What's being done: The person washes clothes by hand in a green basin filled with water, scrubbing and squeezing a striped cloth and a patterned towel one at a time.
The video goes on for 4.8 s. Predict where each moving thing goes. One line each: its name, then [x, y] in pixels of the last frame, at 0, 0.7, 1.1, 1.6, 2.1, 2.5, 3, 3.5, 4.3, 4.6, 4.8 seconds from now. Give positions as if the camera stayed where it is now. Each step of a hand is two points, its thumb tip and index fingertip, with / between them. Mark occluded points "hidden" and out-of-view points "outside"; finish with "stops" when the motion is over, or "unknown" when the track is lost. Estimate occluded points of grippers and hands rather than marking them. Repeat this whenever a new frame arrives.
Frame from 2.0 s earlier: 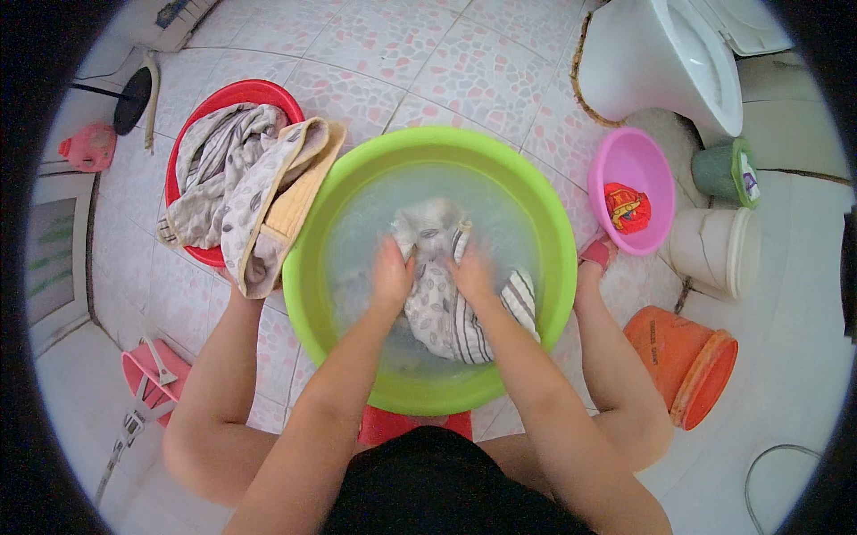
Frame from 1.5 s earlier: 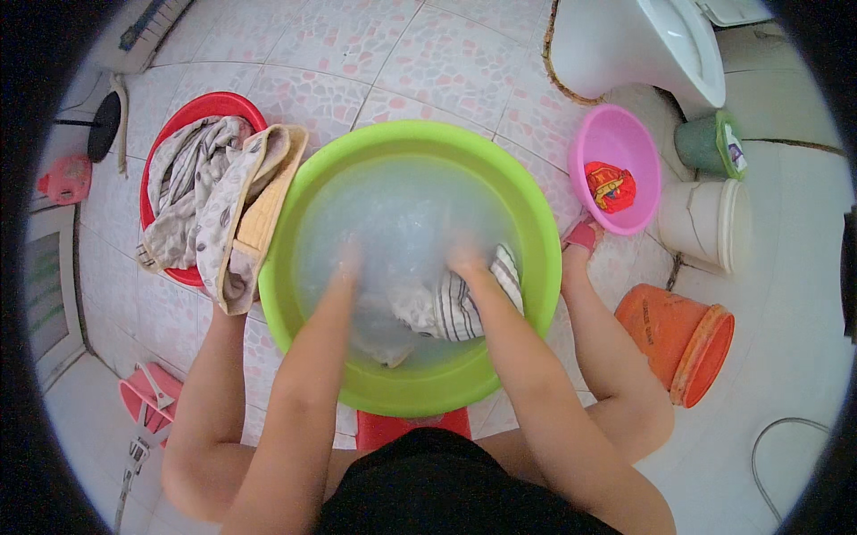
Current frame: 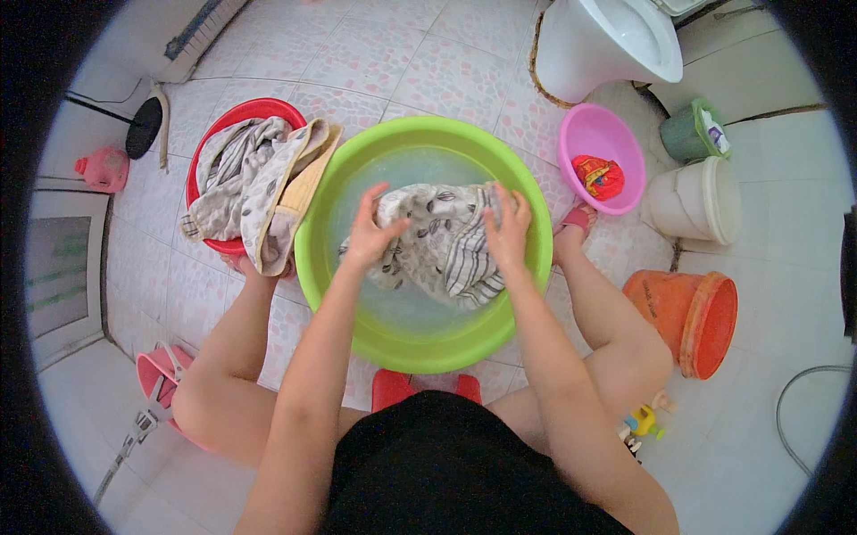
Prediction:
leaf-patterned cloth with striped border: [435, 241] [441, 291] [435, 258] [451, 252] [468, 257] [520, 336] [432, 281] [424, 257] [426, 254] [433, 251] [437, 265]
left hand: [410, 223]/[393, 192] [416, 251]/[412, 227] [383, 245]/[384, 218] [387, 265]/[383, 244] [340, 216]/[353, 200] [290, 246]/[328, 198] [350, 264]/[354, 244] [388, 225]/[371, 180] [368, 188]/[385, 190] [382, 195]/[398, 191] [389, 218]/[407, 212]
right hand: [481, 215]/[498, 186] [447, 256]/[463, 238] [458, 232]/[463, 208] [483, 269]/[494, 241] [619, 343]/[631, 234] unknown

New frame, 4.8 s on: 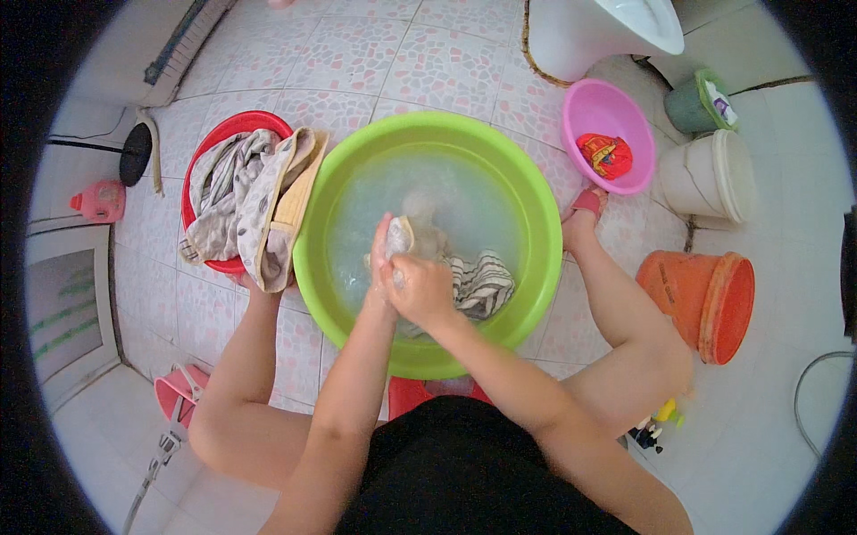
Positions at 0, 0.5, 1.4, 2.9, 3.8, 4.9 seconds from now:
left hand: [388, 222]/[407, 214] [420, 242]/[411, 226] [423, 297]/[412, 250] [393, 181]/[429, 183] [374, 225]/[386, 229] [435, 220]/[418, 187]
right hand: [383, 267]/[398, 274] [473, 227]/[472, 204] [468, 266]/[461, 242] [403, 248]/[426, 228] [373, 316]/[385, 311] [458, 234]/[481, 206]

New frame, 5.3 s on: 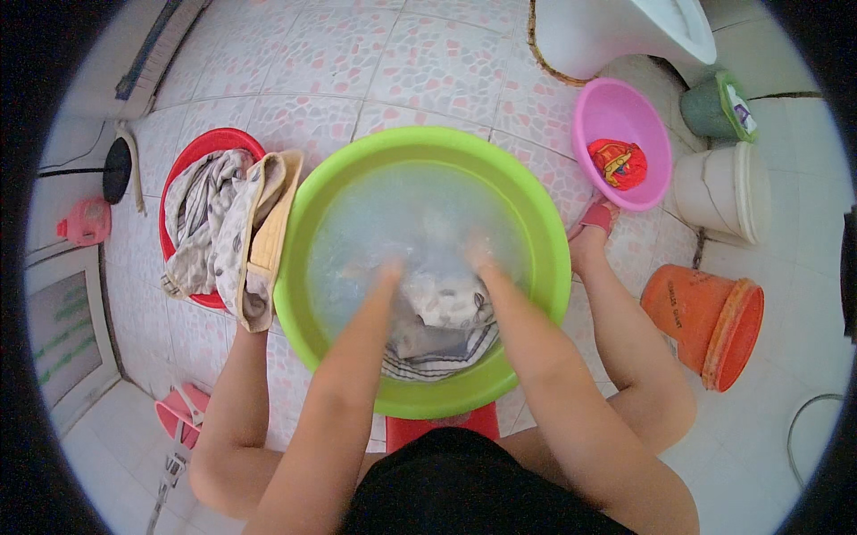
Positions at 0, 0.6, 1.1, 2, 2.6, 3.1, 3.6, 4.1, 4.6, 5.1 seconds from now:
leaf-patterned cloth with striped border: [439, 308] [446, 294] [441, 328] [445, 321] [471, 338] [413, 282] [429, 285] [417, 284] [429, 309] [428, 308]
left hand: [413, 256]/[402, 240] [388, 239]/[419, 224] [421, 265]/[427, 259] [403, 299]/[398, 242] [343, 288]/[359, 276] [346, 250]/[311, 216] [389, 249]/[347, 225] [351, 222]/[380, 213] [381, 244]/[406, 243] [380, 265]/[401, 257]
right hand: [452, 245]/[464, 229] [364, 318]/[385, 310] [448, 292]/[457, 240] [490, 360]/[492, 306] [619, 357]/[598, 288] [470, 233]/[499, 183] [429, 252]/[449, 219] [366, 340]/[350, 316] [417, 247]/[436, 238] [403, 259]/[420, 256]

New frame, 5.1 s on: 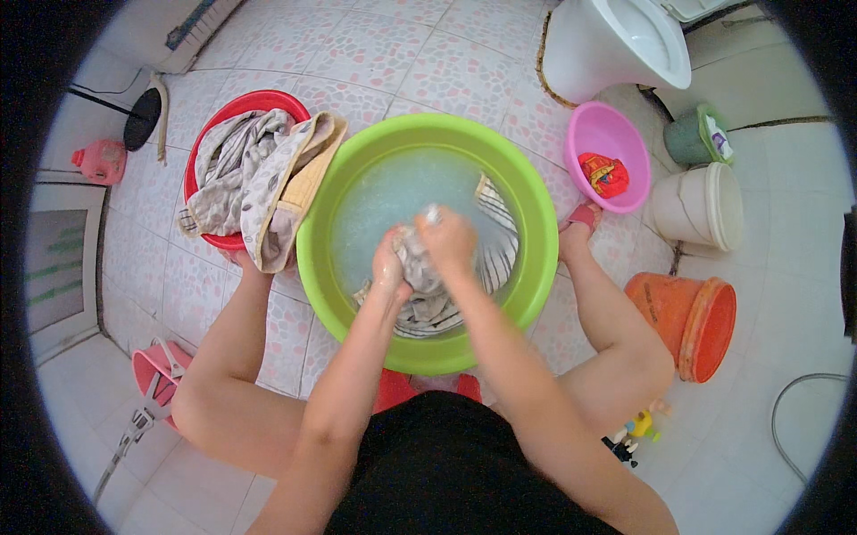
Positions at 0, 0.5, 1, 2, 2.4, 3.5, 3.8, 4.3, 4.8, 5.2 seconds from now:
leaf-patterned cloth with striped border: [431, 270] [421, 251] [428, 281] [437, 272] [444, 270] [442, 272] [433, 277] [454, 285] [408, 256] [420, 263]
left hand: [394, 225]/[412, 224] [401, 223]/[367, 189] [397, 231]/[377, 221] [397, 223]/[414, 219] [377, 234]/[391, 236] [407, 246]/[405, 190] [393, 263]/[399, 208] [409, 281]/[419, 253] [335, 219]/[339, 209] [381, 241]/[358, 236]
right hand: [417, 221]/[430, 223] [435, 225]/[452, 187] [425, 228]/[432, 211] [415, 221]/[427, 210] [377, 283]/[386, 267] [422, 238]/[425, 198] [440, 276]/[428, 235] [522, 270]/[491, 244] [460, 197]/[464, 165] [422, 233]/[443, 201]

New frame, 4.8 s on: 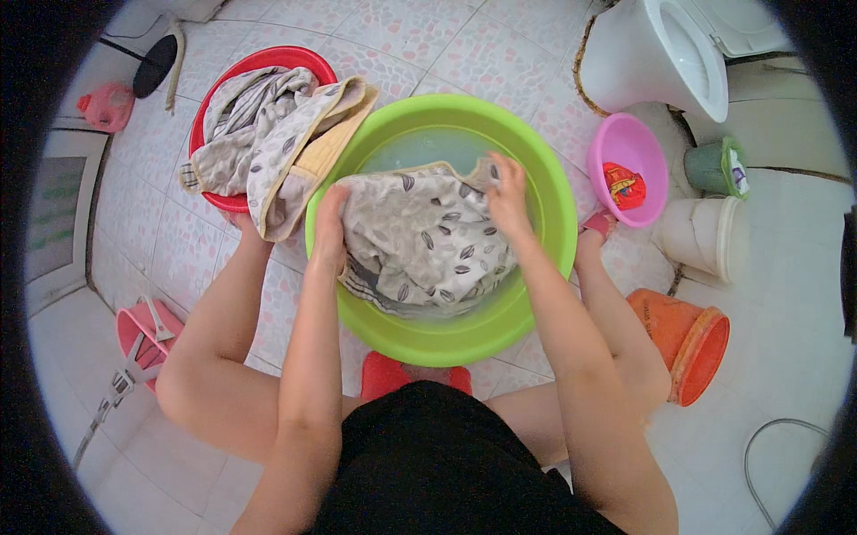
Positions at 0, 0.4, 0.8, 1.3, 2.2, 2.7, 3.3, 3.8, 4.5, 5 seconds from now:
leaf-patterned cloth with striped border: [422, 241] [428, 248] [437, 237] [446, 258] [443, 245] [434, 247] [446, 247] [441, 257] [446, 266] [439, 261]
left hand: [352, 193]/[355, 181] [391, 220]/[367, 211] [374, 184]/[395, 181] [418, 208]/[443, 209] [410, 226]/[394, 185] [415, 207]/[395, 178] [393, 180]/[417, 179] [416, 210]/[437, 210] [421, 217]/[443, 226] [472, 280]/[490, 245]
right hand: [482, 187]/[491, 154] [435, 217]/[460, 187] [454, 188]/[474, 155] [449, 186]/[455, 190] [516, 193]/[522, 176] [446, 221]/[477, 190] [437, 220]/[443, 194] [445, 208]/[456, 216] [452, 219]/[461, 217] [467, 281]/[483, 225]

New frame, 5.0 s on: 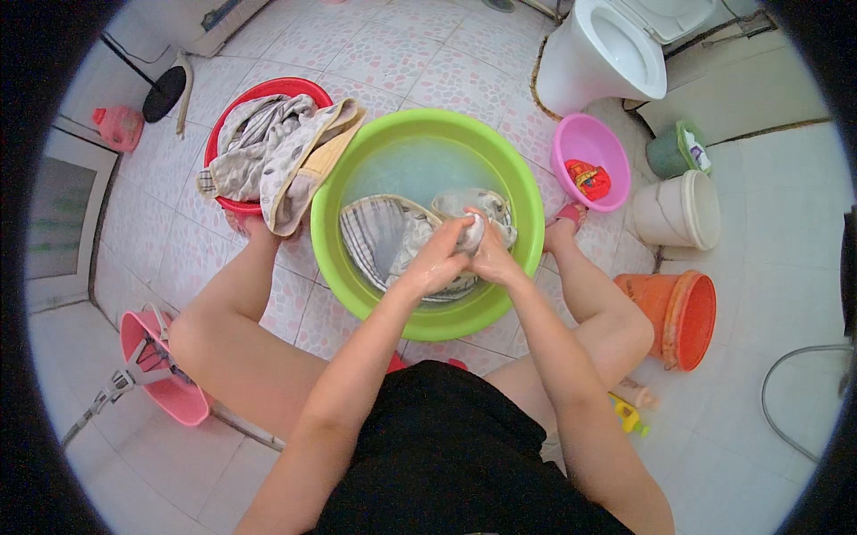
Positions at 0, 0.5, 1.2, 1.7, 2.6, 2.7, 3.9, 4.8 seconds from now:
leaf-patterned cloth with striped border: [428, 243] [441, 255] [426, 221] [424, 255] [448, 228] [448, 232] [427, 228] [425, 273]
left hand: [458, 255]/[471, 224] [412, 254]/[428, 209] [381, 183]/[377, 179] [395, 224]/[373, 204] [410, 199]/[430, 207] [413, 202]/[433, 210] [415, 229]/[413, 193] [403, 236]/[398, 227]
right hand: [455, 262]/[465, 213] [465, 286]/[458, 262] [466, 186]/[490, 166] [436, 218]/[454, 194] [416, 214]/[428, 205] [426, 205]/[438, 203] [438, 240]/[456, 203] [450, 217]/[452, 207]

